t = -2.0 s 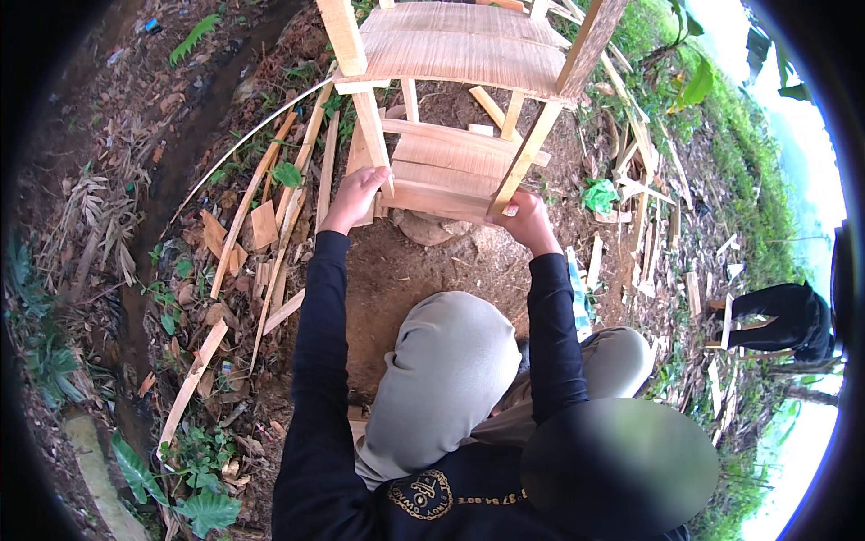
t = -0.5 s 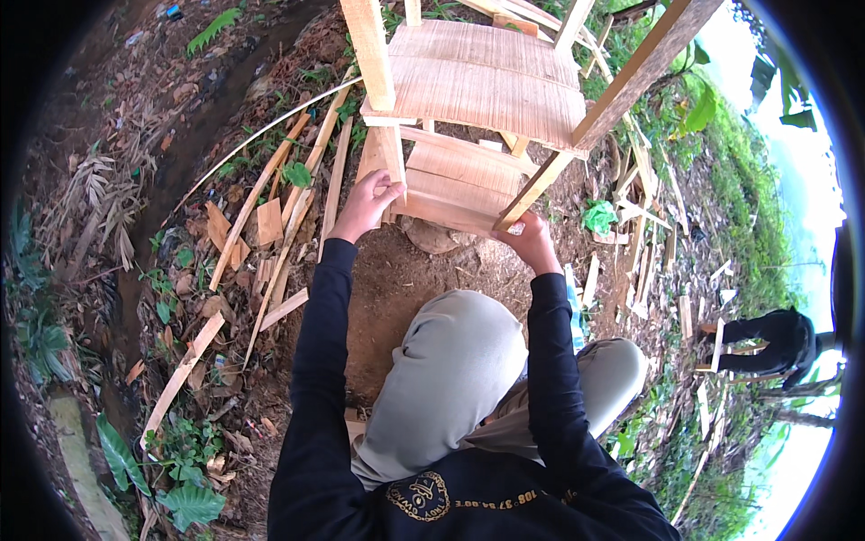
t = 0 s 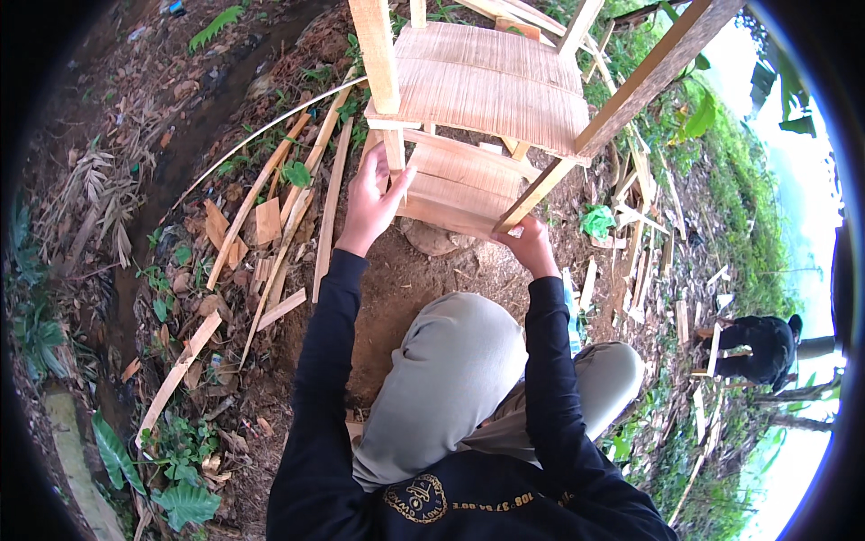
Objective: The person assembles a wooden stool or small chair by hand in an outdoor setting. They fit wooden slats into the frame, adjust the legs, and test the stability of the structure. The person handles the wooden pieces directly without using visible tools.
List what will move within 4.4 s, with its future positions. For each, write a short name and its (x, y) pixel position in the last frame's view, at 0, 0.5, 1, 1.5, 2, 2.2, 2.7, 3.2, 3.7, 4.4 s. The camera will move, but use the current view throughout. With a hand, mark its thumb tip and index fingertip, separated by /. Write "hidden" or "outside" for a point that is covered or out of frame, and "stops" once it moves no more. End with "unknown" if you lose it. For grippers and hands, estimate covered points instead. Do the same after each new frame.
longer pale wooden slat: (473, 153) (473, 153) (517, 134) (541, 205) (517, 248) (527, 243) (542, 255) stops
shorter pinkish wooden slat: (451, 219) (452, 219) (452, 219) (452, 219) (452, 219) (452, 219) (455, 220) (537, 214) (518, 200) (515, 198)
left hand: (414, 171)/(398, 148) (409, 144)/(408, 156) (397, 140)/(396, 156) (401, 141)/(400, 155) (405, 140)/(404, 155) (397, 141)/(397, 153) (404, 142)/(403, 159) (401, 141)/(400, 157) stops
right hand: (495, 236)/(505, 220) (541, 212)/(537, 198) (532, 190)/(529, 180) (587, 254)/(587, 250) (516, 304)/(518, 299) (510, 264)/(519, 257) (511, 226)/(510, 219) (536, 274)/(544, 267) (497, 251)/(511, 241) (491, 252)/(504, 238)

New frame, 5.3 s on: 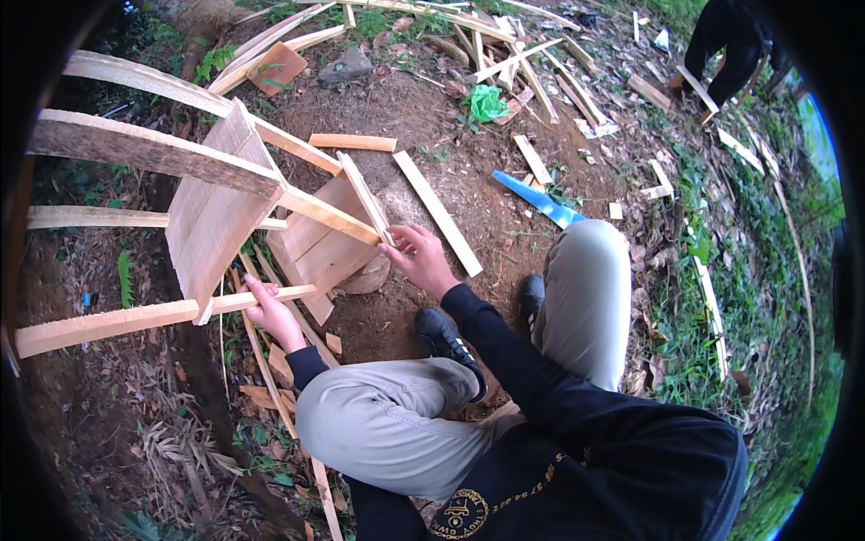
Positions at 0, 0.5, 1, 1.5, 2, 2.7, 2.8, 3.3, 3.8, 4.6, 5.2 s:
wooden three-tier shelf frame: (220, 210) (222, 207) (220, 211) (222, 207) (222, 208) (223, 208) (224, 207) (223, 208) (228, 216) (235, 193) (231, 196)
shorter pinkish wooden slat: (366, 199) (367, 200) (370, 201) (369, 200) (369, 200) (371, 203) (372, 202) (370, 202) (370, 208) (396, 213) (360, 297)
right hand: (385, 251)/(389, 234) (389, 251)/(389, 236) (394, 262)/(395, 244) (395, 261)/(396, 241) (395, 262)/(394, 243) (392, 264)/(397, 235) (390, 263)/(396, 229) (390, 258)/(382, 222) (397, 255)/(384, 220) (432, 223)/(430, 216) (417, 247)/(410, 241)

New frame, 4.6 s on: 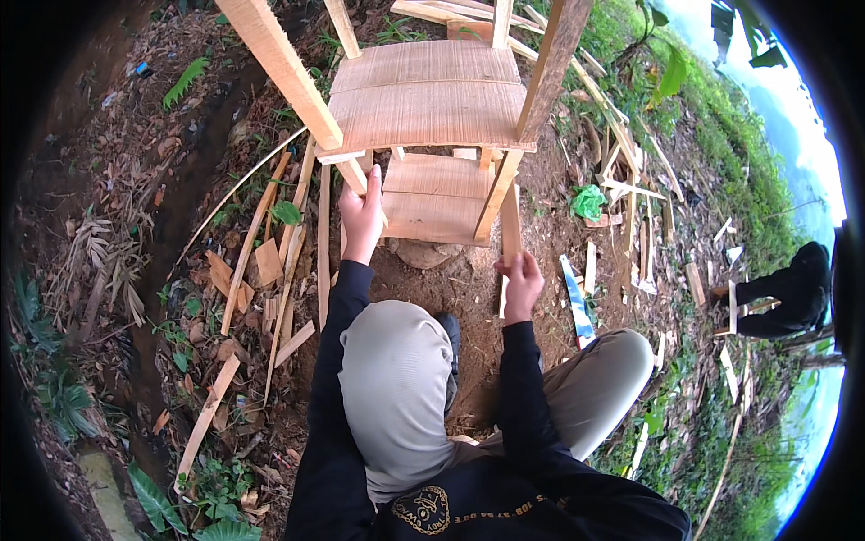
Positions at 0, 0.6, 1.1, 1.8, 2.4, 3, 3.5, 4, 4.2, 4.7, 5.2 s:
shorter pinkish wooden slat: (511, 227) (435, 264) (429, 238) stops
left hand: (375, 170)/(377, 187) (377, 172)/(377, 184) (378, 173)/(379, 181) (378, 173)/(378, 179) (383, 227)/(373, 213) (381, 233)/(373, 227) (377, 233)/(370, 227) (383, 237)/(369, 223) (386, 235)/(370, 224) (390, 237)/(374, 229) (410, 234)/(376, 231)
right hand: (518, 256)/(517, 249) (498, 264)/(496, 255) (487, 247)/(489, 240) (489, 246)/(495, 240) (489, 247)/(495, 239) (490, 248)/(497, 243) (486, 248)/(495, 242) (484, 248)/(494, 238) (488, 248)/(496, 238) (483, 246)/(488, 242) (491, 237)/(494, 234)

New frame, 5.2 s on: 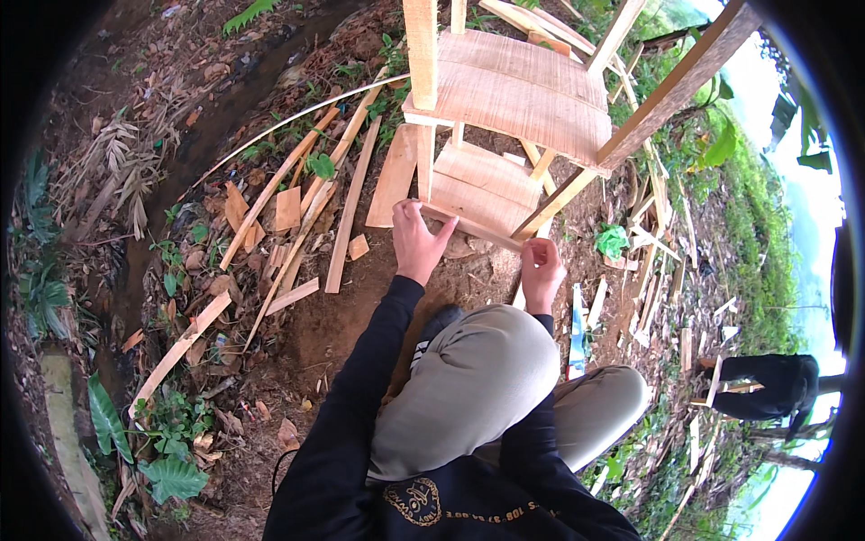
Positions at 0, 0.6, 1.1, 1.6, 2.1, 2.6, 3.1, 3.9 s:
left hand: (453, 219)/(421, 206) (457, 218)/(420, 203) (456, 222)/(420, 205) (449, 223)/(414, 199) (444, 231)/(414, 201) (441, 233)/(413, 202) (438, 220)/(411, 200) (429, 222)/(407, 198)
right hand: (530, 245)/(533, 244) (658, 151)/(655, 161) (521, 257)/(535, 260) (524, 254)/(533, 255) (523, 253)/(534, 254) (521, 256)/(529, 247) (512, 254)/(520, 239) (511, 250)/(526, 244)

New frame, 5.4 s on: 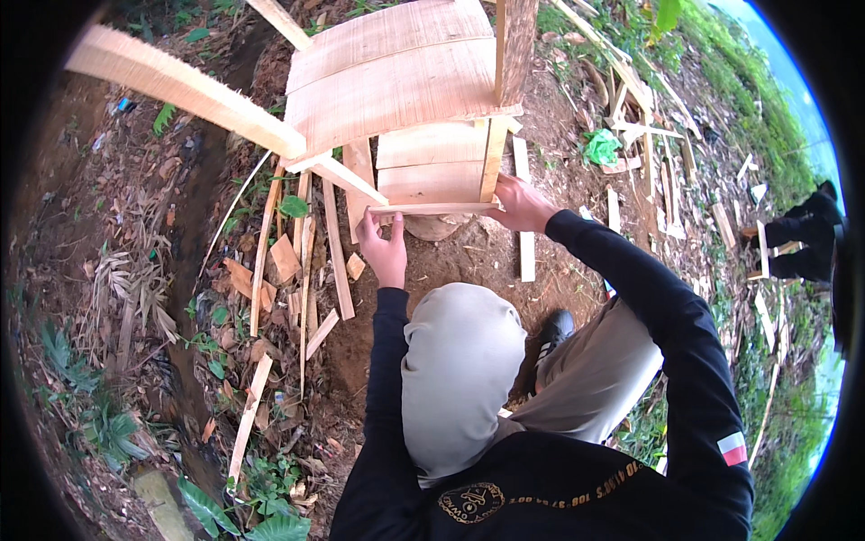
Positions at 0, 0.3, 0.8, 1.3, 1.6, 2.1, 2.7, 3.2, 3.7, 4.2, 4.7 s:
wooden three-tier shelf frame: (395, 78) (395, 78) (390, 70) (385, 72) (382, 69) (394, 66) (460, 36) (597, 25) (691, 94) (744, 295) (743, 362)
shorter pinkish wooden slat: (432, 208) (430, 209) (445, 240) (501, 250) (519, 237) stops
left hand: (399, 216)/(370, 207) (406, 213)/(368, 204) (412, 258)/(399, 261) (465, 289)/(457, 293) (464, 291)/(459, 300) (461, 292)/(458, 304) (462, 292)/(462, 305) (465, 292)/(467, 306) (463, 293)/(463, 308) (451, 293)/(450, 303) (444, 313)/(448, 322)
right hand: (488, 213)/(482, 188) (483, 208)/(481, 189) (486, 193)/(492, 186) (477, 197)/(484, 189) (469, 174)/(483, 158) (458, 139)/(465, 147) (524, 113)/(527, 121) (626, 110)/(631, 122) (688, 170)/(685, 175) (686, 331)/(680, 332) (698, 404)/(698, 401)

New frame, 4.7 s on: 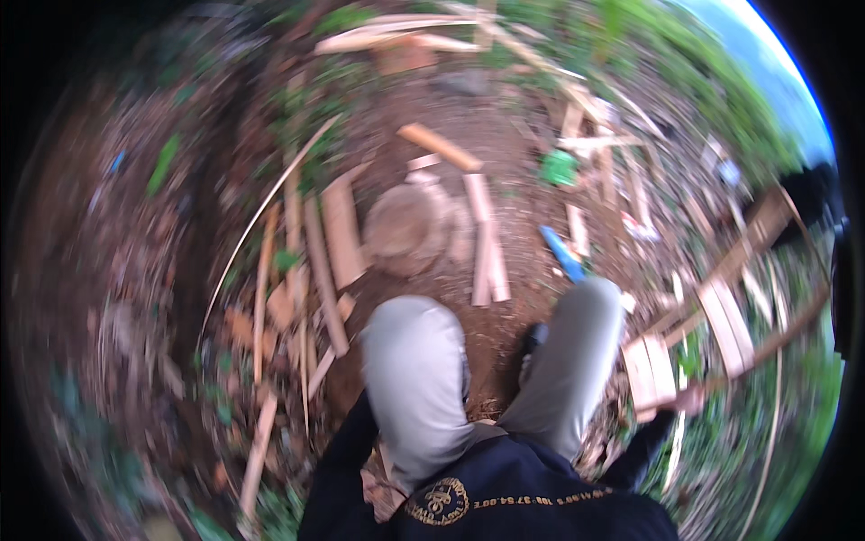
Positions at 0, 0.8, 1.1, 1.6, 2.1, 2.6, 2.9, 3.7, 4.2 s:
wooden three-tier shelf frame: (726, 327) (601, 46) (372, 62) (278, 220) (281, 244) (250, 312) (216, 343) (219, 373) (223, 379)
left hand: (428, 343)/(434, 351) (397, 348)/(405, 341) (225, 347)/(235, 336) (195, 340)/(239, 310) (233, 290)/(243, 281) (227, 365)/(231, 353) (211, 394)/(209, 383) (229, 387)/(228, 378) (238, 394)/(237, 383)
right hand: (697, 383)/(697, 380) (637, 139)/(639, 158) (466, 123)/(465, 131) (362, 253)/(377, 261) (370, 268)/(379, 272) (338, 301)/(336, 279) (362, 287)/(356, 271) (427, 311)/(422, 302) (425, 313)/(422, 306)

